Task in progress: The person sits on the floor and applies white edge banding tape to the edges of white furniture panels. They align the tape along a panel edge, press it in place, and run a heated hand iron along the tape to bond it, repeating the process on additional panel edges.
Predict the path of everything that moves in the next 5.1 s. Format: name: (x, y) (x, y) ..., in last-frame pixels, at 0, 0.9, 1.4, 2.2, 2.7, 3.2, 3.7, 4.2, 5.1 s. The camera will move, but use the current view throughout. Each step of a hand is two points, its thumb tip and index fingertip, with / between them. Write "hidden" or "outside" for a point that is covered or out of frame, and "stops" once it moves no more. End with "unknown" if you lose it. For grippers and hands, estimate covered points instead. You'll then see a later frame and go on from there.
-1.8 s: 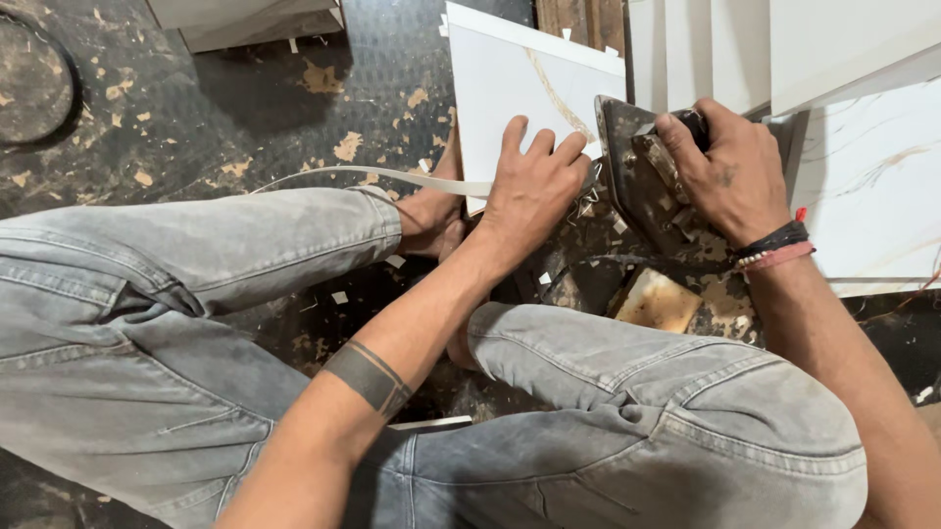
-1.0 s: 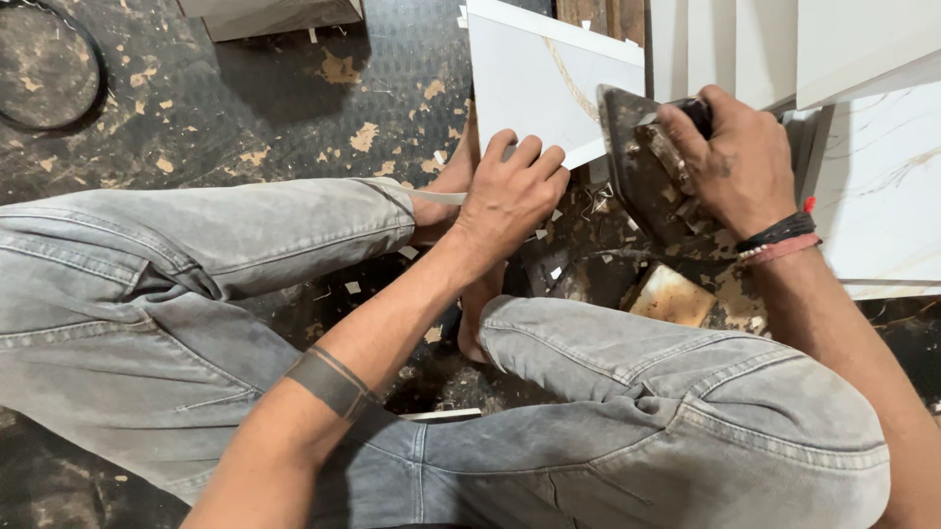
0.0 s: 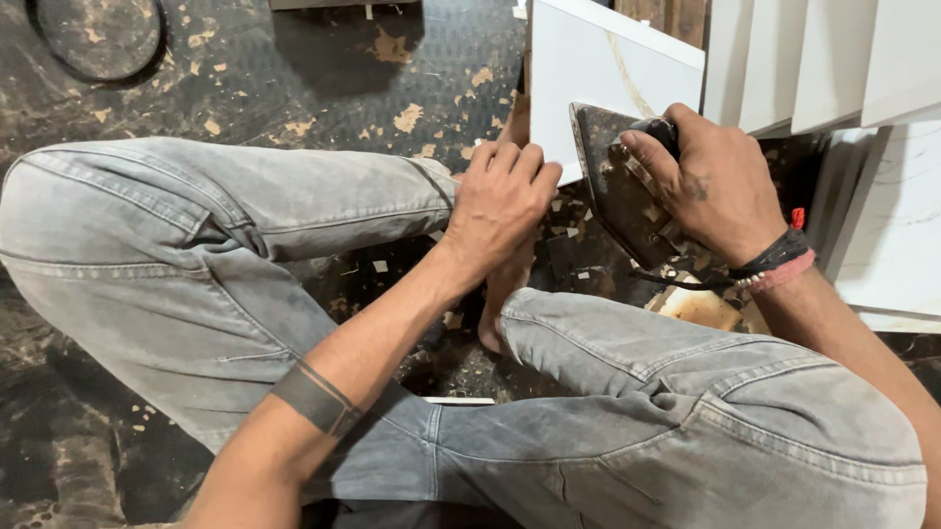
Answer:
black hand iron: (629, 179) (705, 162) (625, 156) (603, 173) (602, 176) (615, 163) (690, 147) (771, 157) (758, 283)
tapered white box with thick gold vein: (603, 81) (616, 78) (616, 54) (631, 44) (629, 40) (633, 28) (617, 61) (626, 62) (638, 68)
long white edge banding tape: (438, 182) (441, 176) (426, 161) (427, 149) (425, 153) (369, 123) (444, 113) stops
left hand: (536, 184)/(540, 172) (550, 181)/(549, 174) (550, 180)/(547, 163) (542, 165)/(535, 165) (551, 172)/(537, 174) (516, 163)/(511, 138) (549, 167)/(537, 161) (548, 168)/(535, 155) (576, 179)/(576, 156)
right hand: (626, 136)/(671, 152) (708, 103)/(737, 125) (615, 116)/(659, 120) (612, 106)/(644, 122) (611, 108)/(640, 124) (611, 101)/(647, 112) (703, 92)/(724, 113) (805, 92)/(796, 134) (716, 169)/(736, 148)

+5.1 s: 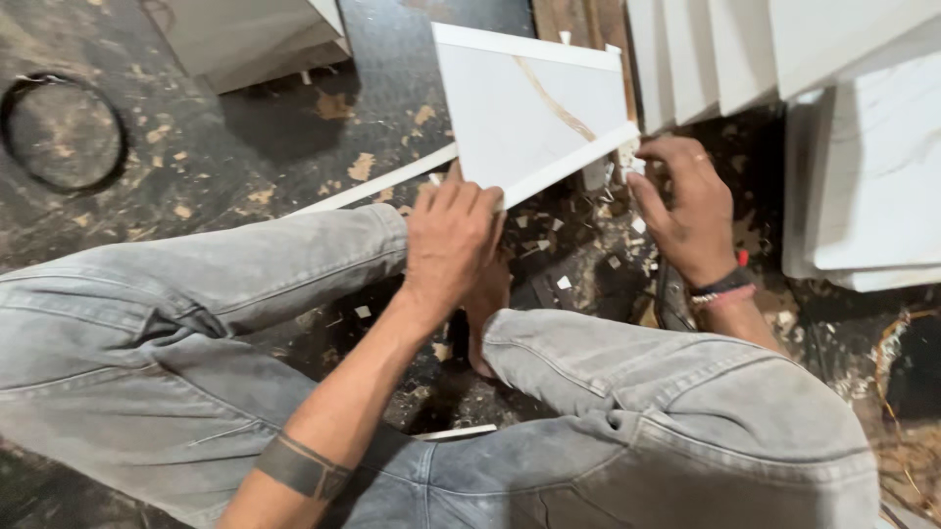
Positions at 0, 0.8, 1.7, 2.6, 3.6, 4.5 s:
left hand: (502, 215)/(496, 196) (497, 225)/(472, 196) (484, 217)/(484, 205) (543, 224)/(542, 159) (502, 254)/(513, 199) (625, 194)/(646, 115)
right hand: (634, 181)/(648, 158) (543, 187)/(545, 173) (553, 110)/(566, 53) (649, 112)/(631, 111) (630, 123)/(631, 124) (658, 121)/(647, 108)

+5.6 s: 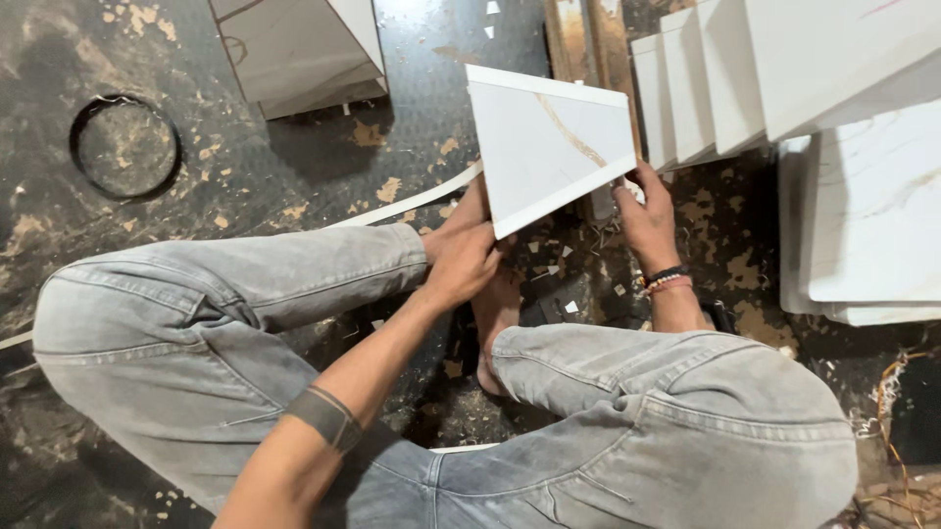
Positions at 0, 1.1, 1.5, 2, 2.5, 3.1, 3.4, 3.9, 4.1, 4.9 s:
tapered white box with thick gold vein: (548, 144) (548, 198) (545, 204) (621, 151) (671, 138) (575, 326) (585, 347) (567, 321) (579, 296) (563, 306)
left hand: (508, 240)/(508, 228) (450, 161)/(464, 177) (500, 202)/(502, 175) (525, 239)/(537, 197) (525, 297)/(551, 236) (489, 397)/(512, 363) (495, 395)/(507, 366) (454, 387)/(478, 336) (450, 366)/(468, 323) (357, 287)/(395, 221)
right hand: (618, 184)/(631, 153) (654, 195)/(653, 207) (633, 198)/(620, 197) (731, 207)/(756, 197) (748, 227)/(751, 201) (605, 427)/(708, 304) (476, 522)/(590, 354) (639, 407)/(696, 321) (747, 396)/(842, 288) outside

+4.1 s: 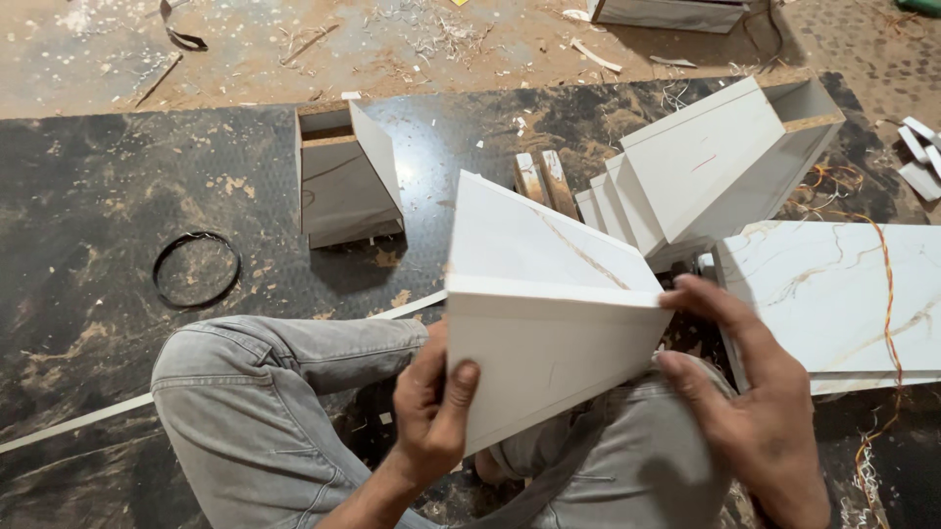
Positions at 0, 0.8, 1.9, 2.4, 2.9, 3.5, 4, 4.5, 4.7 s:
tapered white box with thick gold vein: (544, 301) (528, 309) (540, 329) (530, 328) (563, 337) (576, 275) (822, 85) (713, 155) (713, 155)
left hand: (465, 362)/(476, 341) (394, 331)/(418, 295) (475, 348)/(507, 338) (492, 347)/(529, 343) (480, 353)/(531, 344) (479, 392)/(529, 427) (505, 409)/(531, 436) (396, 194)/(394, 158) (335, 173)/(327, 129)
right hand: (660, 362)/(690, 285) (588, 433)/(785, 363) (536, 479)/(577, 465) (415, 490)/(438, 439) (442, 395)/(452, 304) (631, 245)/(710, 167) (929, 58)/outside (703, 200)/(726, 176) (698, 193)/(711, 175)

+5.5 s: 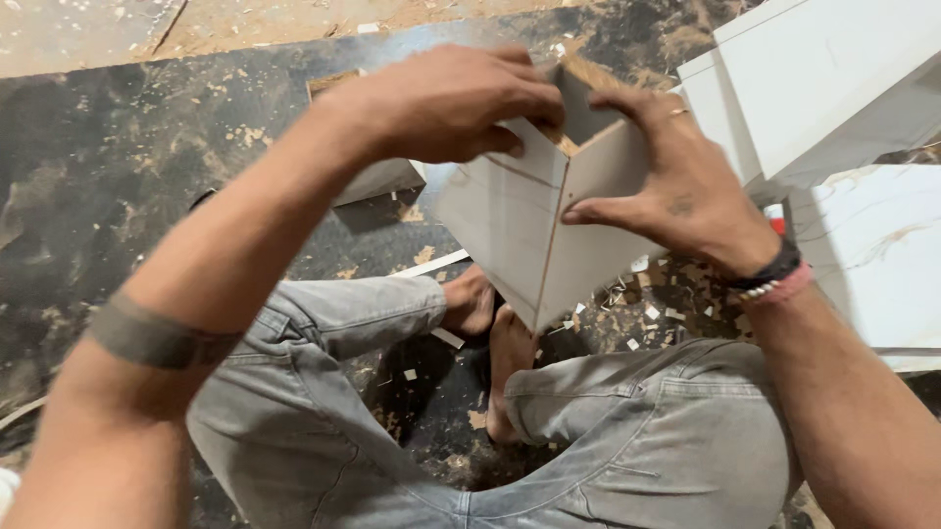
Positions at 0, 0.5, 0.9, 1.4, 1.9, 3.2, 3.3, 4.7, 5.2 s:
tapered white box with thin gold veins: (544, 198) (565, 196) (553, 236) (552, 222) (546, 231) (546, 217) (546, 216) (551, 231) (548, 232)
long white edge banding tape: (434, 264) (434, 264) (368, 296) (467, 241) (571, 225) (336, 200) (352, 214) (432, 164) (436, 165)
left hand: (514, 151)/(549, 119) (550, 149)/(572, 115) (457, 291)/(452, 256) (462, 247)/(459, 242) (557, 221)/(554, 214) (450, 192)/(411, 153) (443, 194)/(404, 149) (567, 187)/(571, 178) (566, 189)/(569, 181)
right hand: (566, 218)/(597, 96) (620, 182)/(637, 169) (617, 225)/(621, 224) (618, 236)/(624, 231) (590, 222)/(587, 217) unknown

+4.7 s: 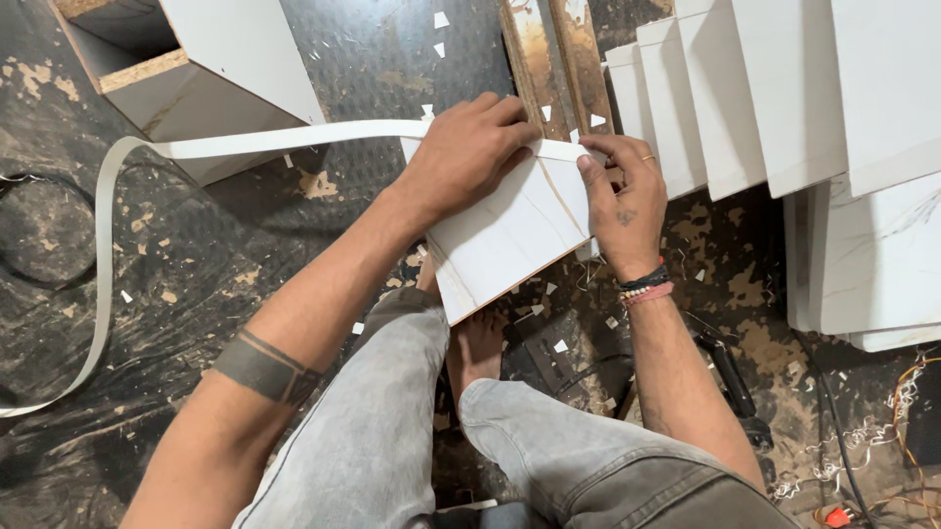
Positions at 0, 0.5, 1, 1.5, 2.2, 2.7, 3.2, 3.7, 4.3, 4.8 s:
black hand iron: (718, 385) (718, 385) (726, 385) (687, 369) (578, 222) (547, 180) (458, 160) (358, 146) (329, 148) (338, 148)
tapered white box with thin gold veins: (507, 220) (504, 224) (518, 236) (514, 226) (500, 223) (500, 226) (473, 224) (479, 234) stops
long white edge banding tape: (316, 135) (323, 140) (345, 144) (309, 139) (286, 136) (284, 135) (232, 138) (208, 139) (214, 146) (202, 164)
left hand: (527, 154)/(533, 137) (526, 158)/(530, 142) (511, 162)/(520, 151) (524, 154)/(532, 143) (535, 147)/(537, 137) (524, 146)/(524, 134) (426, 140)/(428, 132) (403, 121)/(396, 113) (411, 117)/(401, 115) (413, 94)/(400, 60)
right hand: (583, 159)/(586, 141) (581, 161)/(587, 140) (754, 346)/(764, 336) (694, 351)/(713, 346) (647, 153)/(661, 161) (627, 105)/(637, 112) (545, 69)/(566, 80) (466, 45)/(494, 54) (445, 45)/(475, 36) (445, 44)/(473, 31)

